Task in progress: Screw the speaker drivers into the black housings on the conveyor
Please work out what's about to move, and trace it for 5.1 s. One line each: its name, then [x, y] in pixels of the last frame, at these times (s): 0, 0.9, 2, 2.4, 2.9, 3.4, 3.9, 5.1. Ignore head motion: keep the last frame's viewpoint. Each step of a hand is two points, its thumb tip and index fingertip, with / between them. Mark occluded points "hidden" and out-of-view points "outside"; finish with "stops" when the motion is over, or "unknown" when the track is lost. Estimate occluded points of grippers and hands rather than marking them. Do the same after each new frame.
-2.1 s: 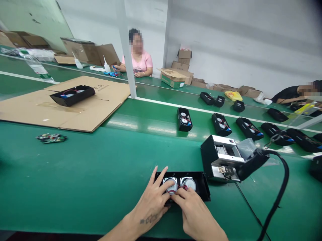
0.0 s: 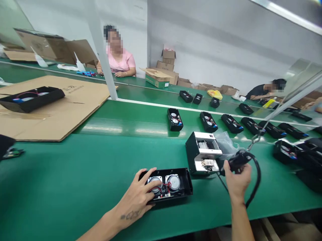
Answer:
black electric screwdriver: hidden [232, 167] [207, 179] [186, 173] [194, 176] [201, 180] [234, 156] [215, 178]
left hand: [157, 204]/[152, 199] [160, 198]/[156, 191] [161, 198]/[158, 193] [161, 198]/[161, 192] [162, 194]/[162, 190] [158, 197]/[157, 190] [165, 207]/[162, 190] [165, 199]/[164, 189]

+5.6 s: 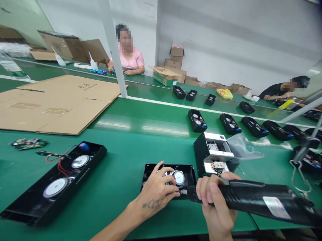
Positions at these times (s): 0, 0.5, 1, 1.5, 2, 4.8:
black electric screwdriver: [249, 199] [232, 187] [230, 185] [266, 206] [263, 209] [227, 165]
left hand: [181, 193]/[178, 195] [171, 196]/[172, 188] [176, 199]/[174, 189] [184, 195]/[179, 196] [188, 200]/[177, 198] unknown
right hand: [213, 183]/[222, 177] [201, 176]/[208, 172] [199, 176]/[206, 171] [244, 191]/[258, 185] [230, 194]/[239, 186] unknown

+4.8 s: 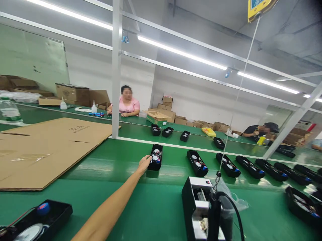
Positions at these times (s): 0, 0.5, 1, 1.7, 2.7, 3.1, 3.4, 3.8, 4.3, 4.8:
black speaker housing with two drivers: [35, 228] [35, 228] outside outside outside outside outside outside outside outside

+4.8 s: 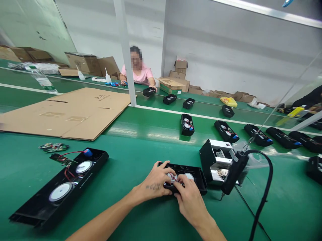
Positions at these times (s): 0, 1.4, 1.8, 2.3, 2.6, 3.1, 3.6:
black electric screwdriver: [234, 173] [234, 173] [234, 173] [234, 173] [234, 173] [234, 173] [247, 179]
left hand: [171, 194]/[172, 188] [173, 183]/[167, 174] [175, 186]/[170, 176] [171, 193]/[169, 187] [174, 186]/[169, 178] [170, 195]/[168, 190] [170, 194]/[168, 191]
right hand: [180, 191]/[172, 183] [175, 180]/[172, 176] [174, 184]/[171, 178] [175, 192]/[172, 184] [174, 183]/[172, 178] [204, 175]/[214, 164] [229, 175]/[237, 172]

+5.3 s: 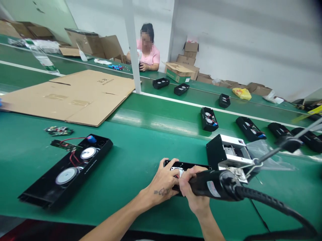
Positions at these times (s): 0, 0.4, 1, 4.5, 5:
black speaker housing with two drivers: [185, 175] [185, 176] [189, 179] [199, 112] [199, 112]
black speaker housing with two drivers: [73, 169] [73, 169] [73, 169] [73, 169] [137, 171]
black electric screwdriver: hidden [222, 186] [276, 176] [252, 173] [252, 173]
left hand: [181, 186]/[183, 186] [179, 188]/[179, 185] [193, 198]/[188, 185] [158, 126]/[156, 124] unknown

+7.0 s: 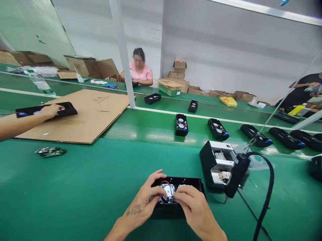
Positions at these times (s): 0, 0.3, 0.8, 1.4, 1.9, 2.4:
black speaker housing with two drivers: [178, 196] [180, 197] [179, 194] [180, 185] stops
left hand: [160, 193]/[166, 195] [162, 218]/[166, 202] [164, 212]/[172, 203] [174, 201]/[166, 194] [173, 201]/[170, 195] [174, 201]/[170, 196]
right hand: [179, 196]/[173, 198] [179, 207]/[172, 207] [179, 211]/[167, 206] [175, 197]/[171, 194] stops

